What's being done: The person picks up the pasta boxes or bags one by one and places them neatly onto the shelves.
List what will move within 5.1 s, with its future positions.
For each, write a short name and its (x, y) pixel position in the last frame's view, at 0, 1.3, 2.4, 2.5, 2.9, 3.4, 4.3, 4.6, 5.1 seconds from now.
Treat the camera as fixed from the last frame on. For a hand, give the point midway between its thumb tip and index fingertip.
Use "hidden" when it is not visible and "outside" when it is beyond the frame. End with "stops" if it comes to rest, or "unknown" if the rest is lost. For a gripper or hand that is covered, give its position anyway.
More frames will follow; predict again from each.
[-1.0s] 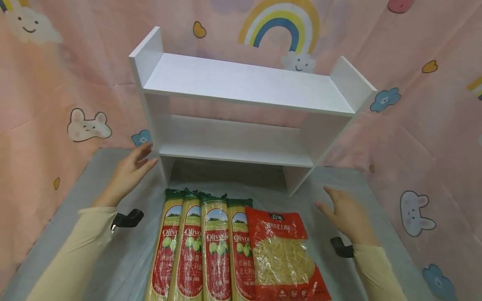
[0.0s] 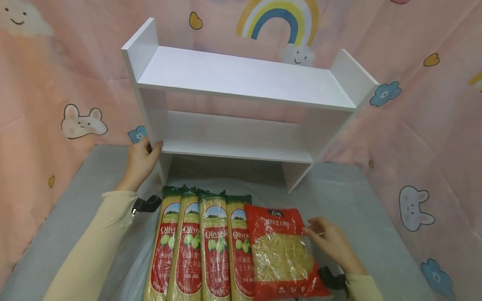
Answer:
red bag of fusilli pasta: (282, 253) (283, 253) (282, 254) (282, 254) (283, 253) (283, 252) (283, 243) (282, 240) (283, 226)
right hand: (310, 225) (302, 240) (299, 242) (299, 241) (299, 240) (297, 238) (299, 228) (299, 224) (302, 213)

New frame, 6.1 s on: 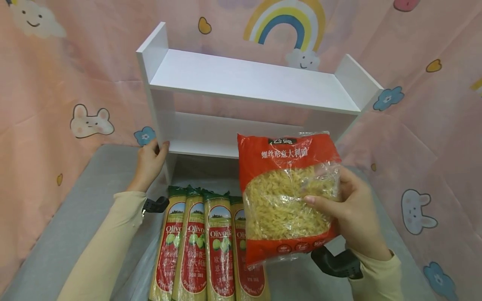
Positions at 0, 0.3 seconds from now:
red bag of fusilli pasta: (288, 198) (294, 181)
right hand: (314, 180) (322, 162)

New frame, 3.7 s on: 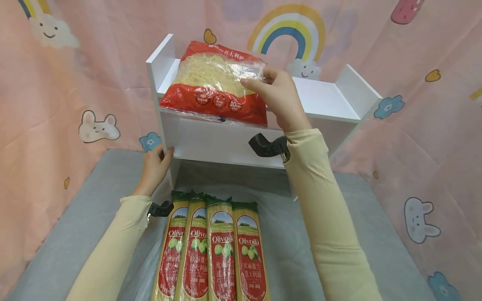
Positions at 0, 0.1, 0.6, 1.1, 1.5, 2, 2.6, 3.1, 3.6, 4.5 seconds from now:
right hand: (252, 82) (255, 83) (268, 94) (272, 113) (274, 134) (275, 162) (277, 191) (279, 206) (278, 222) (277, 241)

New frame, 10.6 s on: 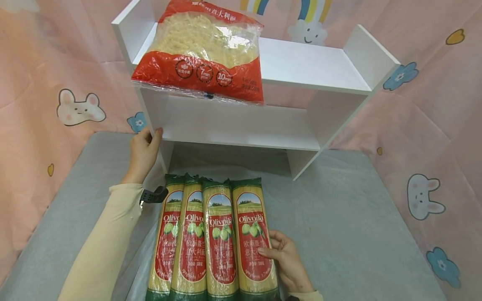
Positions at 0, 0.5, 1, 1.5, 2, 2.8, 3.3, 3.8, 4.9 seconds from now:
green Olivoilà spaghetti pack: (253, 234) (255, 231) (259, 227) (267, 224) (274, 220) (290, 212) (302, 204) (305, 193) (306, 154)
right hand: (265, 239) (268, 234) (273, 229) (281, 225) (288, 223) (305, 217) (318, 208) (322, 200) (324, 157)

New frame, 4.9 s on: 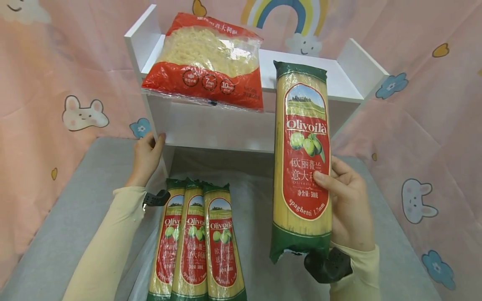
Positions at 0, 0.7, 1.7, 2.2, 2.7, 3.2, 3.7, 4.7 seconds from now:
green Olivoilà spaghetti pack: (303, 157) (296, 109) (288, 75) (288, 75) (285, 78) stops
right hand: (320, 160) (314, 104) (301, 66) (300, 73) (309, 86) (314, 104) (320, 126) (293, 166)

